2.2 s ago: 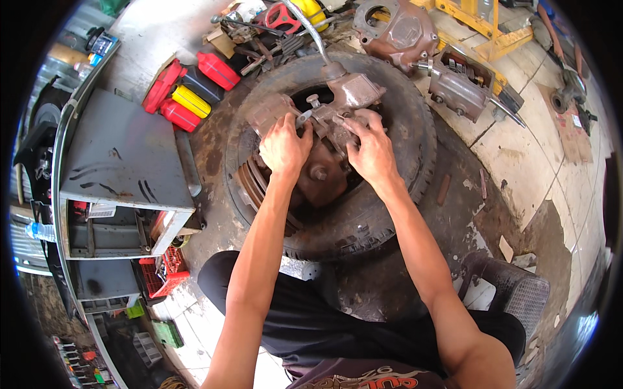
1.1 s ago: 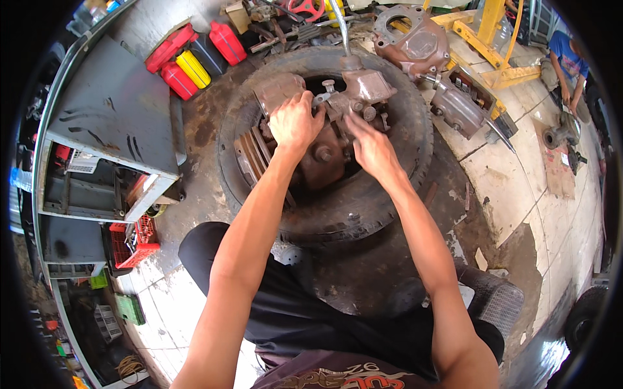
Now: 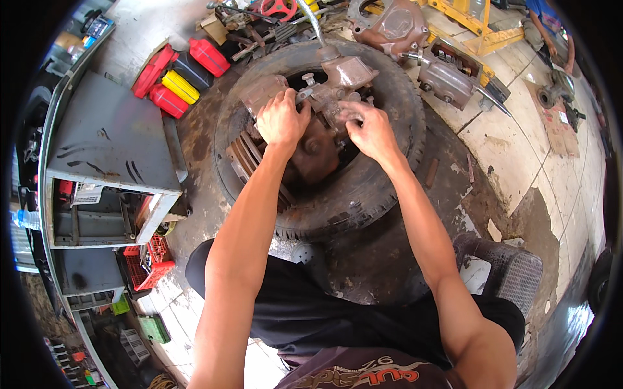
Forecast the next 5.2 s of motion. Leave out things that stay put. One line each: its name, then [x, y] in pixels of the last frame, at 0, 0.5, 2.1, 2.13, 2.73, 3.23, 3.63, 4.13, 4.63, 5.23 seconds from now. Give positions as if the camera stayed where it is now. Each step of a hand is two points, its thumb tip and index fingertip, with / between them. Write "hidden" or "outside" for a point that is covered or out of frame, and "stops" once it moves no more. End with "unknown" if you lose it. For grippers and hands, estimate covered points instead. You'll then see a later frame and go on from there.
metal socket wrench: [301, 97] [317, 82] [297, 101] [297, 99] [292, 103] [301, 100] [277, 86] [336, 118] [329, 106] [329, 103]
rusty metal chisel: [347, 112] [358, 123] [355, 123] [356, 108] [358, 137] [377, 81] [377, 79] [382, 81] [387, 80] [388, 84]
left hand: [306, 100]/[292, 97] [321, 90]/[306, 88] [301, 102]/[291, 103] [301, 104]/[290, 104] [304, 98]/[292, 105] [307, 87]/[324, 117] [292, 66]/[297, 79] [351, 146]/[349, 129] [348, 135]/[342, 121] [352, 129]/[346, 121]
right hand: [351, 121]/[343, 103] [363, 138]/[352, 121] [362, 123]/[354, 117] [364, 112]/[353, 103] [360, 135]/[358, 133] [392, 81]/[388, 78] [387, 81]/[382, 74] [393, 84]/[389, 78] [399, 84]/[393, 79] [401, 87]/[396, 83]

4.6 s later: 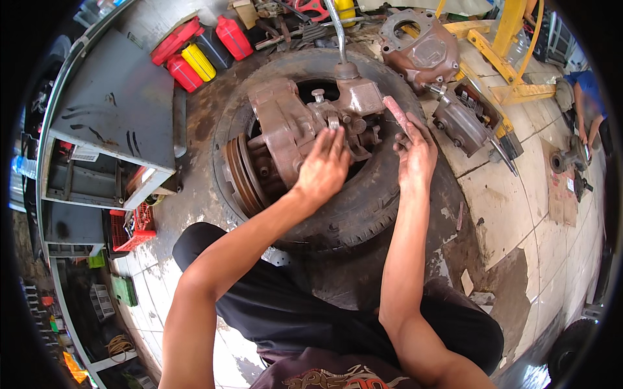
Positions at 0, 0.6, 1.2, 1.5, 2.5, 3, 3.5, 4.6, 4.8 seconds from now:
metal socket wrench: [333, 126] [333, 124] [337, 121] [343, 172] [337, 131] [297, 125] [247, 121] [268, 104] [266, 102]
rusty metal chisel: [398, 115] [399, 119] [398, 122] [396, 122] [394, 123] [395, 124] [386, 123] [338, 147] [335, 144]
left hand: [344, 161]/[342, 145] [349, 157]/[345, 147] [357, 159]/[352, 149] [354, 205]/[348, 197] [359, 164]/[352, 157] [376, 197]/[372, 188] [263, 101]/[260, 116] [297, 120]/[290, 117] [299, 118]/[288, 117]
right hand: [410, 122]/[405, 114] [411, 125]/[408, 119] [408, 130]/[406, 123] [406, 129]/[404, 122] [405, 129]/[402, 122] [405, 129]/[402, 123] [398, 128]/[394, 122] [339, 156]/[335, 138] [338, 158]/[334, 139]

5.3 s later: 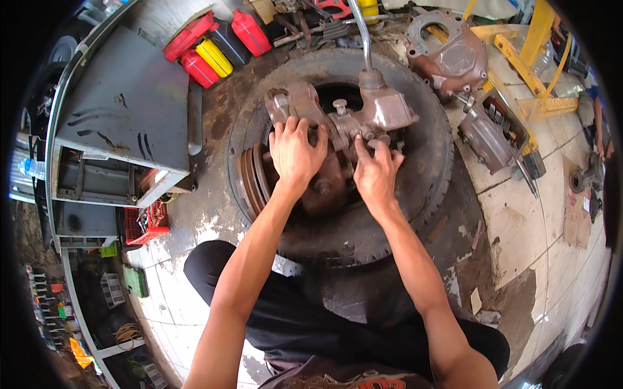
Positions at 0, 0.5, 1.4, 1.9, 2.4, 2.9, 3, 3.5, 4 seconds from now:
rusty metal chisel: [360, 145] [360, 148] [359, 161] [358, 153] stops
right hand: [361, 160]/[357, 137] [362, 162]/[358, 139] [356, 175]/[355, 153] [356, 167]/[355, 144] [358, 166]/[356, 141] [359, 173]/[355, 145] [359, 166]/[356, 137] [356, 165]/[354, 140] [357, 169]/[354, 142]

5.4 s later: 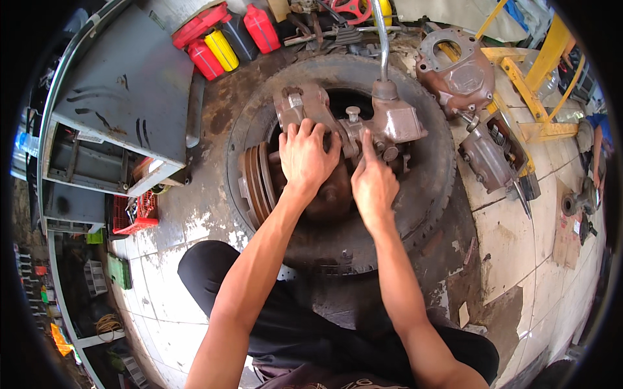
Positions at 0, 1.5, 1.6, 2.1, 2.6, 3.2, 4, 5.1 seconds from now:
metal socket wrench: [298, 109] [292, 107] [295, 105] [349, 128] [348, 215] [349, 130] [352, 120] [451, 116]
rusty metal chisel: [367, 139] [360, 194] [361, 170] [416, 136] [417, 128] [409, 145] [391, 146] [474, 122]
left hand: [334, 136]/[322, 133] [315, 129]/[316, 116] [307, 131]/[314, 111] [338, 153]/[348, 135] [339, 233]/[347, 220] [334, 159]/[339, 128] [341, 143]/[342, 115] [456, 139]/[452, 132]
right hand: [362, 162]/[368, 133] [363, 202]/[359, 196] [367, 178]/[360, 168] [415, 143]/[410, 136] [416, 134]/[412, 123] [404, 145]/[397, 144] [391, 148]/[388, 151] [467, 119]/[459, 122]

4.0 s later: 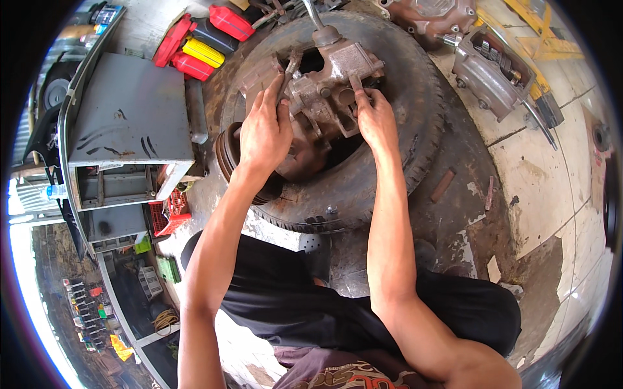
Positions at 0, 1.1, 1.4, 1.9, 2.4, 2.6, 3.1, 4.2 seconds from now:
metal socket wrench: [287, 78] [382, 33] [506, 103] [498, 168] [475, 139] [468, 114] [368, 22] [308, 33]
rusty metal chisel: [357, 88] [437, 34] [521, 167] hidden hidden hidden hidden [359, 85]
dark plastic stool: [451, 290] [451, 290] [451, 290] [441, 345] [527, 260] [536, 228] [532, 209] [539, 205]
left hand: [282, 102]/[278, 77] [397, 55]/[395, 51] [506, 132]/[514, 127] [486, 184]/[494, 183] [471, 152]/[477, 149] [463, 133]/[471, 130] [369, 32]/[372, 22] [326, 60]/[317, 49]
right hand: [355, 91]/[359, 95] [425, 33]/[420, 41] [511, 163]/[508, 180] [456, 276]/[480, 274] [489, 233]/[509, 214] [492, 214]/[509, 194] [469, 147]/[487, 143] [374, 89]/[366, 81]

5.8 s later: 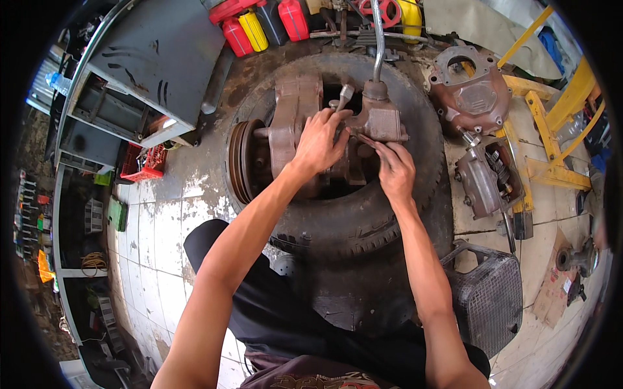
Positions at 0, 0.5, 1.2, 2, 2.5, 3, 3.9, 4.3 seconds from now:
rusty metal chisel: [369, 142] [377, 149] [368, 141] [376, 148] [379, 152] [371, 143] [375, 145] [377, 146]

